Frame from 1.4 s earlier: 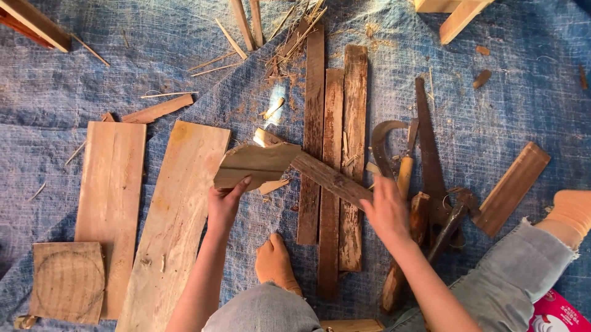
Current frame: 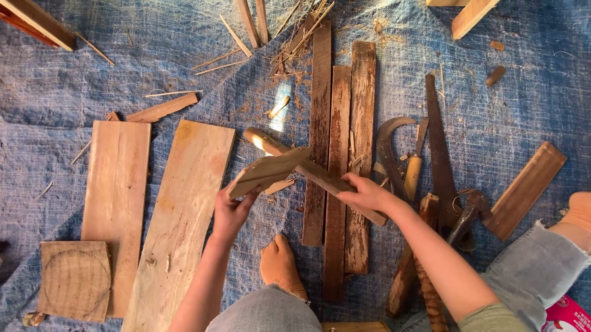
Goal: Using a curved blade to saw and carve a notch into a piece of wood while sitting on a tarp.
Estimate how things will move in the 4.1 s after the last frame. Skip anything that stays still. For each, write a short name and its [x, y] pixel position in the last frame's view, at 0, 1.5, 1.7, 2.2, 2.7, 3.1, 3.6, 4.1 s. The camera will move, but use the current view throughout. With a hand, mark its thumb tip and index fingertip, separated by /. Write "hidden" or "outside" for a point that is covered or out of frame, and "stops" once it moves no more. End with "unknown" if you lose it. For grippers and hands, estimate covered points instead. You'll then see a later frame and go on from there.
flat rounded wood piece: [270, 172] [283, 202] [265, 193] [290, 198] [318, 197] [302, 186] [312, 207] [312, 207]
short dark weathered wood slat: [316, 175] [303, 161] [328, 157] [343, 161] [338, 164] stops
curved billhook with wooden handle: [403, 198] [403, 198] [403, 198] [403, 198] [408, 212] [361, 227] [370, 233] [369, 237]
left hand: [259, 190]/[257, 182] [279, 212]/[285, 199] [262, 202]/[263, 194] [286, 207]/[290, 196] [308, 205]/[320, 197] [296, 201]/[300, 191] [303, 217]/[319, 205] [302, 217]/[317, 204]
right hand: [335, 197]/[340, 182] [346, 197]/[353, 184] [347, 205]/[357, 205] [343, 212]/[359, 197] [404, 235]/[411, 229] [371, 252]/[370, 265] [384, 254]/[377, 270] [383, 260]/[378, 277]

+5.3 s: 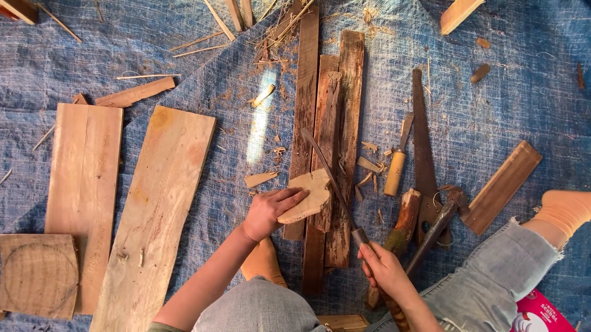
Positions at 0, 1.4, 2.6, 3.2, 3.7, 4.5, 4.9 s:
flat rounded wood piece: [306, 196] [298, 183] [292, 175] [295, 172] [290, 180] [312, 203] [312, 211]
curved billhook with wooden handle: [352, 223] [351, 208] [347, 206] [352, 203] [361, 218] [376, 225] [389, 219]
left hand: [295, 207]/[307, 189] [295, 192]/[302, 174] [291, 183]/[293, 172] [294, 181]/[295, 169] [284, 189]/[287, 177] [309, 230]/[320, 225] [311, 245]/[323, 242]
right hand: [363, 245]/[360, 261] [358, 235]/[358, 248] [352, 228]/[359, 237] [351, 233]/[364, 231] [369, 261]/[371, 252] [380, 259]/[379, 249] [387, 261]/[387, 250]

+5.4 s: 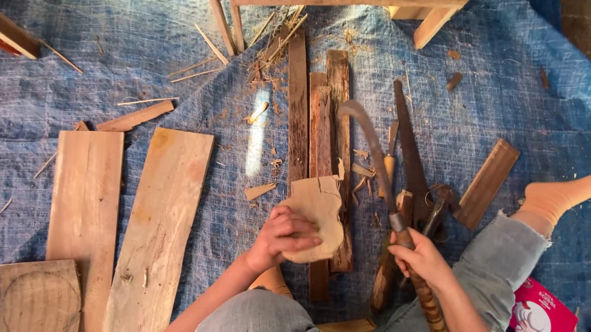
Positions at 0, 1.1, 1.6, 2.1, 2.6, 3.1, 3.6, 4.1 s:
flat rounded wood piece: [311, 219] [290, 189] [291, 188] [281, 188] [270, 183] [270, 188] [255, 187] [251, 168]
short dark weathered wood slat: [323, 161] [323, 161] [327, 155] [314, 155] [319, 150] [318, 161] [316, 176] [319, 185]
curved billhook with wooden handle: [392, 207] [353, 224] [391, 234] [379, 268] [355, 233] [356, 232] [349, 230] [331, 211]
left hand: [310, 248]/[321, 245] [283, 212]/[291, 199] [277, 213]/[284, 193] [272, 215]/[277, 196] [266, 211]/[273, 195] [255, 208]/[253, 199] [259, 213]/[268, 196] [248, 198]/[263, 187]
right hand: [392, 249]/[391, 243] [361, 258]/[360, 251] [396, 266]/[389, 260] [383, 304]/[386, 305] [360, 267]/[359, 263] [359, 265]/[360, 265] [353, 262]/[353, 260] [335, 241]/[339, 243]

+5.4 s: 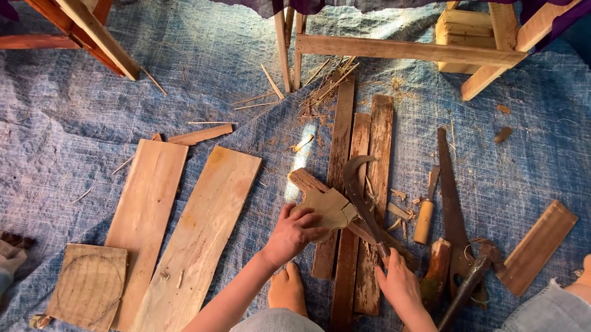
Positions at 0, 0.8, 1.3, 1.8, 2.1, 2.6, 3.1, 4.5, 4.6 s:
flat rounded wood piece: [325, 209] [320, 218] [314, 227] [317, 223] [315, 224] [315, 223] [318, 224] [320, 238] [321, 238]
short dark weathered wood slat: [351, 219] [351, 219] [357, 213] [364, 207] [354, 207] stops
curved billhook with wooden handle: [379, 239] [387, 255] [385, 269] [379, 271] [371, 272] [370, 273] [374, 276] [379, 287] [379, 288]
left hand: [320, 238]/[327, 229] [306, 242]/[318, 229] [301, 251]/[314, 239] [302, 243]/[309, 227] [307, 242]/[318, 231] [307, 241]/[318, 230] [316, 243]/[323, 230] [309, 258]/[320, 243] [309, 260]/[321, 244]
right hand: [378, 268]/[394, 250] [385, 285]/[387, 286] [383, 296]/[389, 297] [375, 297]/[381, 297] [371, 300]/[377, 300] [371, 302]/[376, 302] [373, 303]/[378, 304] [379, 316]/[383, 315] [378, 318]/[382, 316]

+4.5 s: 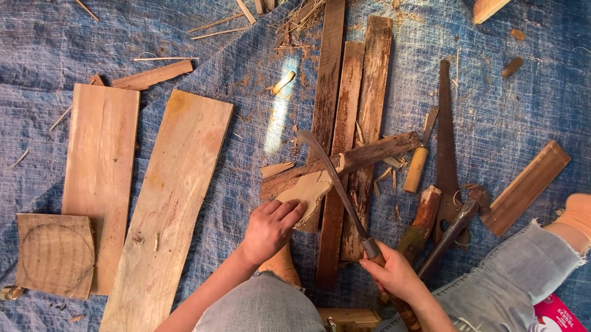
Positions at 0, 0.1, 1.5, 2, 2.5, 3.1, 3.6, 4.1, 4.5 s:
flat rounded wood piece: [305, 195] [305, 194] [316, 182] [320, 179] [319, 180] [314, 174] [319, 183] [317, 193] [318, 190]
curved billhook with wooden handle: [364, 234] [364, 236] [366, 220] [370, 221] [378, 220] [362, 209] [366, 224] [381, 239] [372, 239]
left hand: [292, 216]/[304, 201] [293, 218]/[305, 201] [302, 203]/[310, 185] [303, 201]/[307, 182] [299, 204]/[307, 183] [298, 187]/[296, 175] [302, 201]/[311, 186] [304, 214]/[316, 202] [300, 212]/[316, 197]
right hand: [363, 262]/[367, 261] [361, 264]/[366, 261] [364, 247]/[364, 241] [365, 249]/[367, 236] [372, 250]/[375, 248] [360, 237]/[362, 226] [362, 254]/[364, 248] [379, 269]/[378, 262] [373, 268]/[371, 260]

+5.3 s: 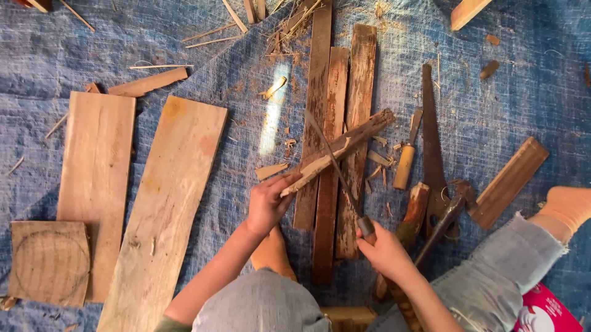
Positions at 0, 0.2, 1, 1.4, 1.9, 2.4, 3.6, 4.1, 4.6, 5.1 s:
flat rounded wood piece: [309, 172] [311, 171] [307, 176] [301, 177] [304, 177] [310, 200] [299, 189] [303, 187] [306, 184] [302, 181]
curved billhook with wooden handle: [359, 214] [371, 222] [365, 219] [354, 209] [354, 206] [368, 227] [361, 235] [359, 240] [358, 234] [349, 220]
left hand: [290, 198]/[297, 179] [291, 197]/[297, 178] [292, 193]/[296, 178] [300, 189]/[300, 171] [303, 183]/[303, 175] [310, 217]/[315, 213] [289, 208]/[296, 197] [292, 210]/[300, 196] [296, 213]/[304, 193] [289, 201]/[292, 179]
right hand: [359, 246]/[360, 241] [367, 250]/[369, 242] [366, 251]/[366, 241] [357, 235]/[356, 229] [360, 231]/[366, 219] [366, 258]/[366, 249] [359, 262]/[358, 256] [357, 267]/[359, 260] [358, 260]/[358, 259] [347, 246]/[349, 244]

